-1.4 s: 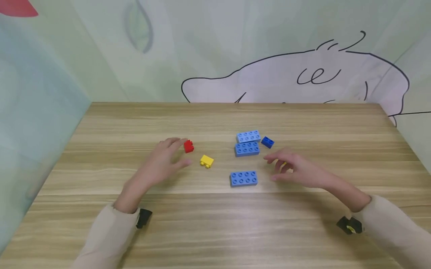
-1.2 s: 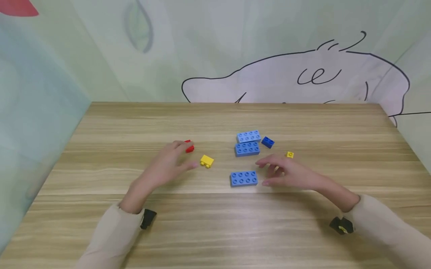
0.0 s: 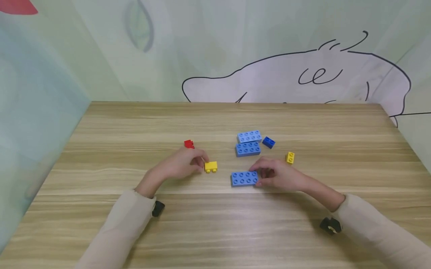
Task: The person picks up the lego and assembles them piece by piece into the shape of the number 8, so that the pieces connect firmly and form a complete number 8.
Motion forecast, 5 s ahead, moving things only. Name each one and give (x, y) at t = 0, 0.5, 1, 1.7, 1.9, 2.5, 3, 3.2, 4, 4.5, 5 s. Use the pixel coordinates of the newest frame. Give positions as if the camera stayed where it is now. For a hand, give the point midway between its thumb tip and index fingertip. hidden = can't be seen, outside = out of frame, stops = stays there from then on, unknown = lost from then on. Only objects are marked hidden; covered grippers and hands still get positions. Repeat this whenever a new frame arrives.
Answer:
small yellow brick: (211, 167) (212, 168) (213, 169) (227, 168) (231, 171) (235, 174) stops
left hand: (198, 166) (204, 168) (207, 170) (222, 168) (226, 172) (230, 175) stops

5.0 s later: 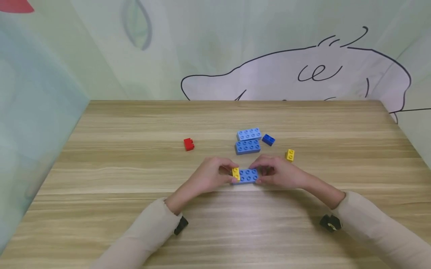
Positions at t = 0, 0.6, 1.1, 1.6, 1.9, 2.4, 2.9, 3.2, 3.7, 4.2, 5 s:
small yellow brick: (290, 155) (290, 155) (290, 155) (289, 156) (285, 158) (264, 171) (257, 174) stops
right hand: (244, 175) (251, 168) (277, 150) (280, 156) (276, 158) (255, 170) (247, 173) stops

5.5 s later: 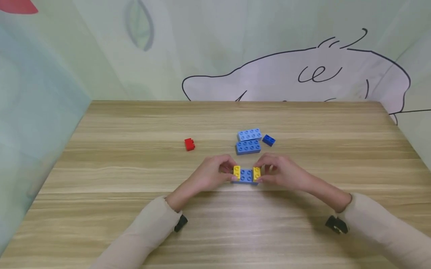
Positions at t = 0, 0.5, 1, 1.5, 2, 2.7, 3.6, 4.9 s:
long blue eight-stud brick: (248, 147) (248, 147) (248, 147) (248, 147) (248, 149) (251, 161) (249, 168) (248, 169)
right hand: (247, 174) (253, 155) (250, 145) (247, 147) (246, 149) (252, 163) (248, 170) (248, 170)

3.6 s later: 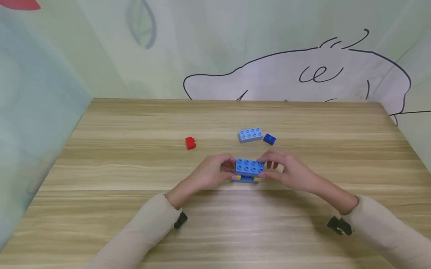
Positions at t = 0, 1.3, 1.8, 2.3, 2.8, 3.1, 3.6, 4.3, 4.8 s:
small dark blue brick: (269, 139) (269, 139) (269, 139) (269, 139) (269, 139) (269, 139) (269, 141) (268, 148) (262, 165)
right hand: (249, 169) (249, 169) (249, 169) (249, 169) (258, 155) (268, 138) (263, 140) (260, 149) (255, 168)

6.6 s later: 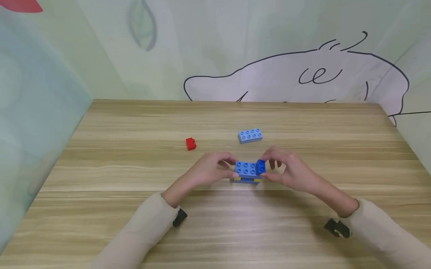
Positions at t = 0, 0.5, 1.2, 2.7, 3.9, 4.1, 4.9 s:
small red brick: (191, 143) (191, 143) (192, 143) (194, 144) (239, 162) stops
left hand: (229, 168) (194, 141) (185, 140) (189, 144) (233, 162) stops

